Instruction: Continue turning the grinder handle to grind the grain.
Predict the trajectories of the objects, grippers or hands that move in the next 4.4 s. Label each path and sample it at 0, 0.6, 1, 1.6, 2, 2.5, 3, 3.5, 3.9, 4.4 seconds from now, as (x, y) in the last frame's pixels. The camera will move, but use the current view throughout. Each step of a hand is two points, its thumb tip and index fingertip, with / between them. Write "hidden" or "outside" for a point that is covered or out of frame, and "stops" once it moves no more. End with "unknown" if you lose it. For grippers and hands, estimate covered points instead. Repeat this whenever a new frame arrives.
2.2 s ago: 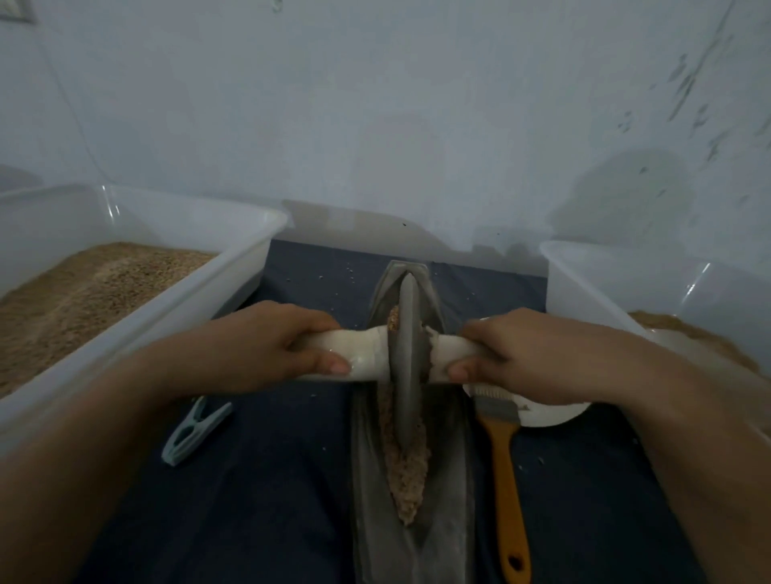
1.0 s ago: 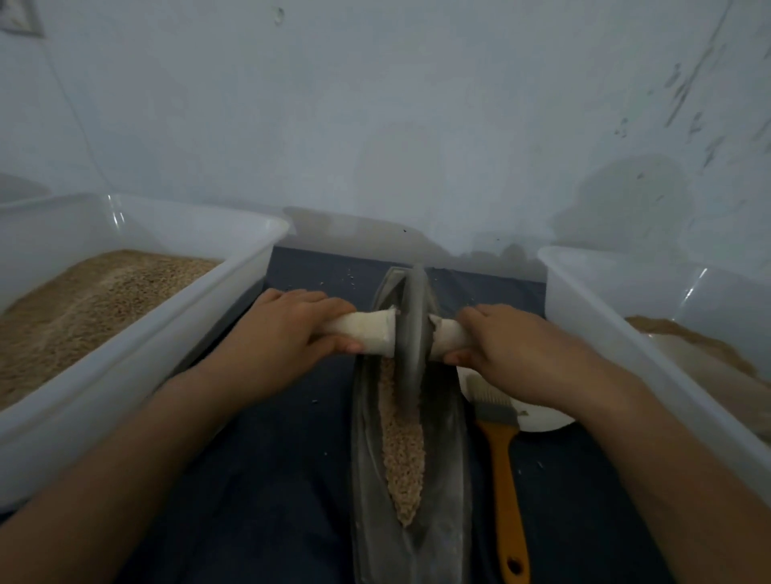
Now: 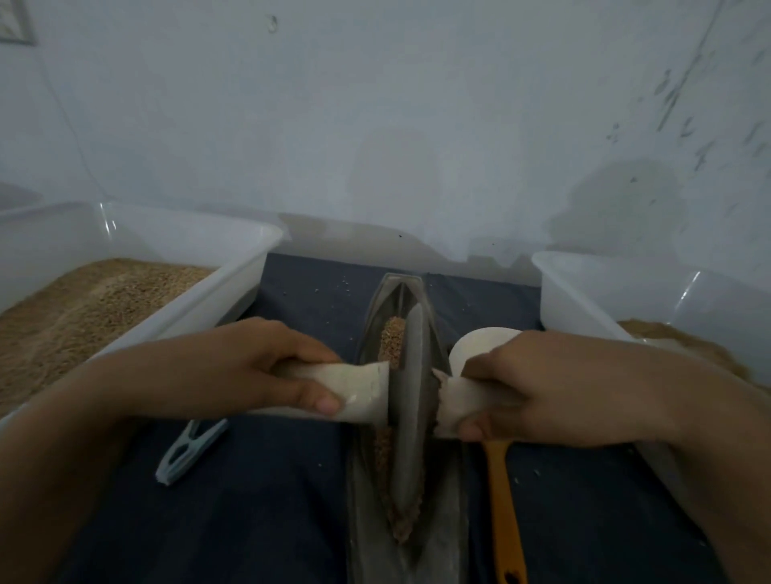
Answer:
metal grinding wheel with white handles: (412, 397) (406, 347) (406, 387) (409, 385) (407, 345) (407, 398) (404, 338) (408, 370) (407, 359) (408, 351)
left hand: (343, 405)/(365, 384) (355, 359)/(358, 319) (346, 399)/(357, 387) (349, 401)/(366, 379) (354, 357)/(352, 322) (334, 415)/(369, 381) (352, 350)/(355, 311) (354, 380)/(357, 363) (356, 374)/(370, 339) (356, 357)/(363, 319)
right hand: (446, 426)/(474, 411) (429, 363)/(446, 346) (437, 409)/(461, 403) (436, 413)/(458, 394) (431, 354)/(439, 332) (443, 431)/(463, 409) (428, 351)/(431, 323) (435, 389)/(438, 374) (432, 377)/(443, 353) (433, 361)/(443, 343)

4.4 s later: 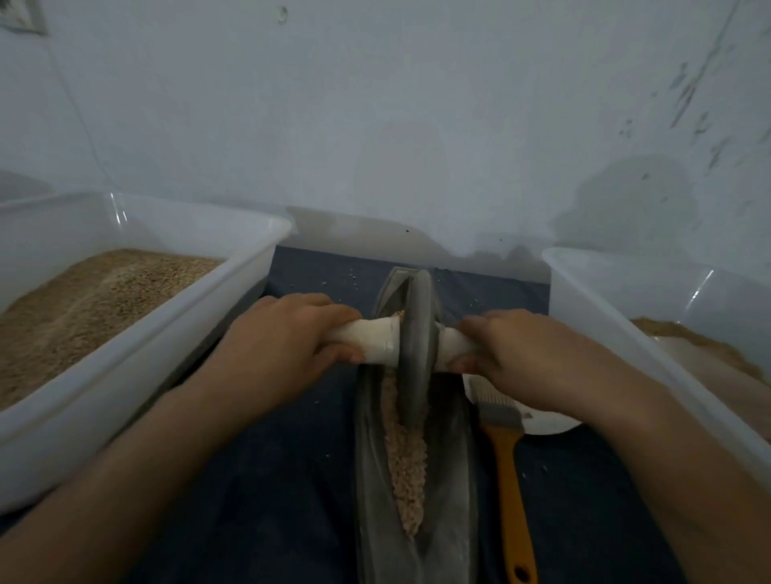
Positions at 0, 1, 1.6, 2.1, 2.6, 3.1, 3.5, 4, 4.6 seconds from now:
metal grinding wheel with white handles: (417, 344) (415, 339) (415, 327) (425, 400) (418, 339) (420, 352) (417, 374) (415, 329) (427, 378)
left hand: (365, 350)/(372, 312) (364, 344)/(367, 310) (356, 347)/(357, 307) (346, 404)/(382, 374) (361, 342)/(374, 305) (363, 350)/(375, 324) (354, 383)/(381, 355) (358, 335)/(364, 294) (367, 383)/(384, 365)
right hand: (442, 355)/(451, 337) (441, 352)/(440, 326) (446, 335)/(437, 303) (464, 430)/(447, 391) (454, 346)/(437, 319) (450, 361)/(438, 333) (448, 401)/(452, 382) (448, 337)/(438, 300) (456, 400)/(438, 362)

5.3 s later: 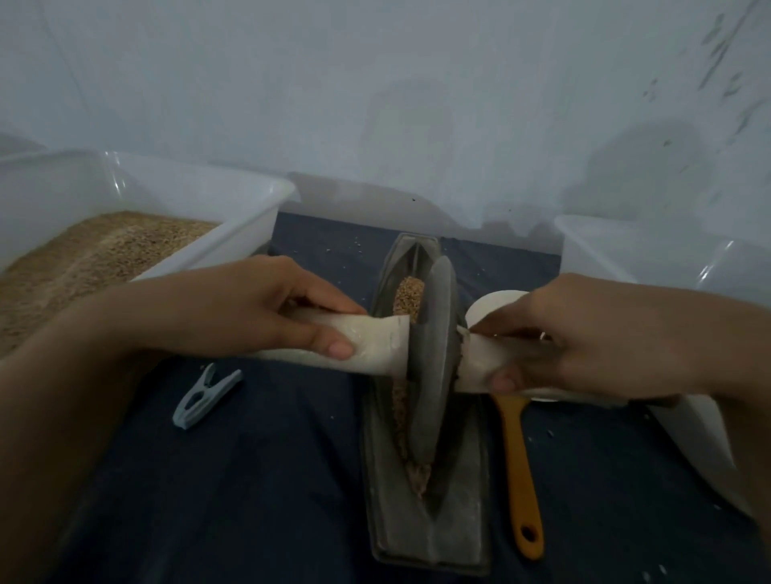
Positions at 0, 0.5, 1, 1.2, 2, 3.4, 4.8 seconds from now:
metal grinding wheel with white handles: (432, 353) (425, 309) (427, 311) (422, 289) (422, 292) (436, 347) (428, 335)
left hand: (354, 355)/(392, 332) (368, 313)/(382, 276) (368, 312)/(381, 282) (367, 292)/(373, 250) (361, 297)/(367, 257) (366, 343)/(392, 317) (357, 343)/(380, 322)
right hand: (473, 376)/(448, 337) (453, 324)/(438, 286) (458, 322)/(440, 283) (459, 298)/(442, 260) (458, 299)/(440, 259) (469, 370)/(442, 332) (465, 351)/(445, 335)

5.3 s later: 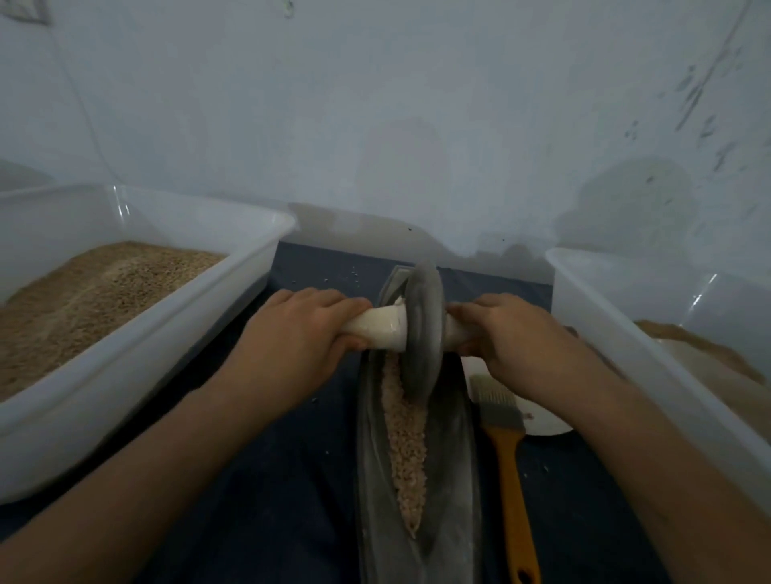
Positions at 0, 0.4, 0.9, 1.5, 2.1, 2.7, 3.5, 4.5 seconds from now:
metal grinding wheel with white handles: (423, 330) (432, 398) (416, 323) (420, 347) (424, 388) (422, 368) (418, 365) (423, 392)
left hand: (366, 336)/(376, 294) (351, 400)/(397, 361) (362, 326)/(372, 286) (365, 348)/(386, 322) (351, 394)/(392, 363) (361, 375)/(388, 345) (360, 374)/(387, 348) (346, 401)/(387, 371)
right hand: (466, 335)/(431, 293) (468, 433)/(435, 377) (462, 331)/(433, 281) (461, 353)/(425, 309) (459, 414)/(432, 371) (452, 382)/(422, 347) (454, 378)/(426, 346) (457, 422)/(439, 388)

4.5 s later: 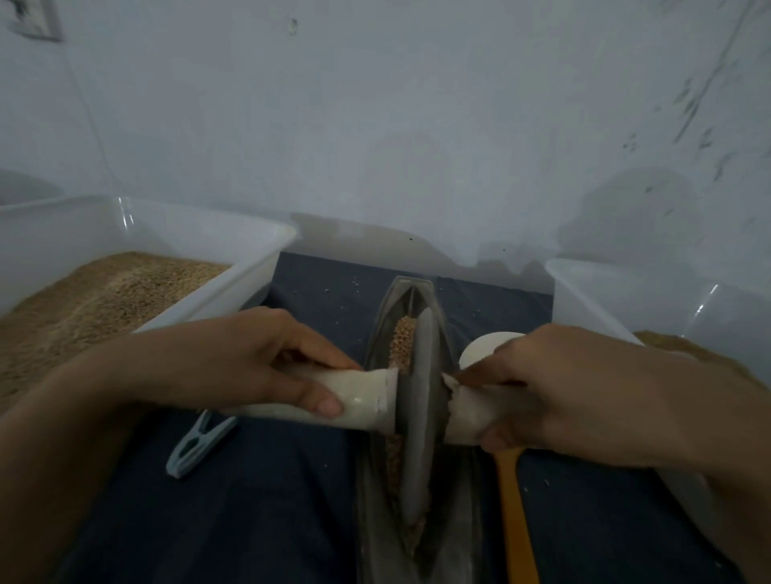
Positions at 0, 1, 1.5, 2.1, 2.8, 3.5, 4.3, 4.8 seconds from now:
metal grinding wheel with white handles: (422, 406) (423, 364) (421, 398) (417, 353) (415, 335) (414, 343) (418, 341) (417, 406)
left hand: (344, 414)/(386, 384) (366, 359)/(380, 337) (346, 402)/(383, 374) (359, 358)/(377, 323) (363, 340)/(369, 303) (358, 344)/(365, 316) (363, 340)/(370, 306) (341, 422)/(378, 387)
right hand: (456, 436)/(437, 401) (461, 372)/(426, 330) (459, 425)/(451, 402) (457, 356)/(423, 326) (453, 343)/(428, 292) (449, 345)/(423, 294) (454, 346)/(423, 298) (451, 430)/(424, 389)

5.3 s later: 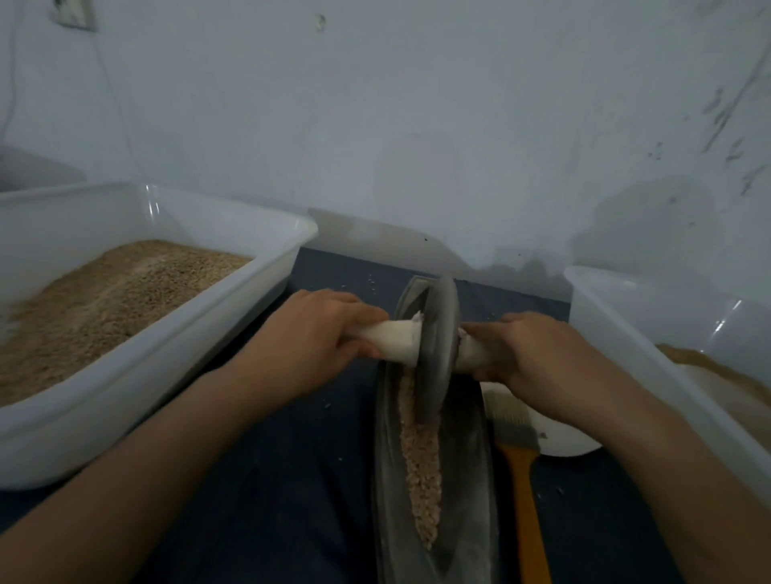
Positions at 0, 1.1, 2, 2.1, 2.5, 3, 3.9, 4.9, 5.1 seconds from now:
metal grinding wheel with white handles: (437, 347) (442, 409) (444, 405) (439, 382) (434, 350) (439, 357) (436, 350) (435, 337) (436, 368)
left hand: (382, 345)/(397, 308) (372, 422)/(399, 389) (386, 409)/(423, 372) (387, 385)/(415, 369) (383, 351)/(407, 312) (384, 355)/(409, 326) (384, 347)/(399, 315) (392, 330)/(407, 291) (381, 377)/(411, 340)
right hand: (463, 358)/(438, 310) (475, 434)/(451, 394) (478, 431)/(446, 390) (468, 401)/(439, 358) (471, 355)/(439, 312) (470, 363)/(441, 312) (469, 348)/(441, 297) (479, 342)/(449, 287) (471, 373)/(442, 347)

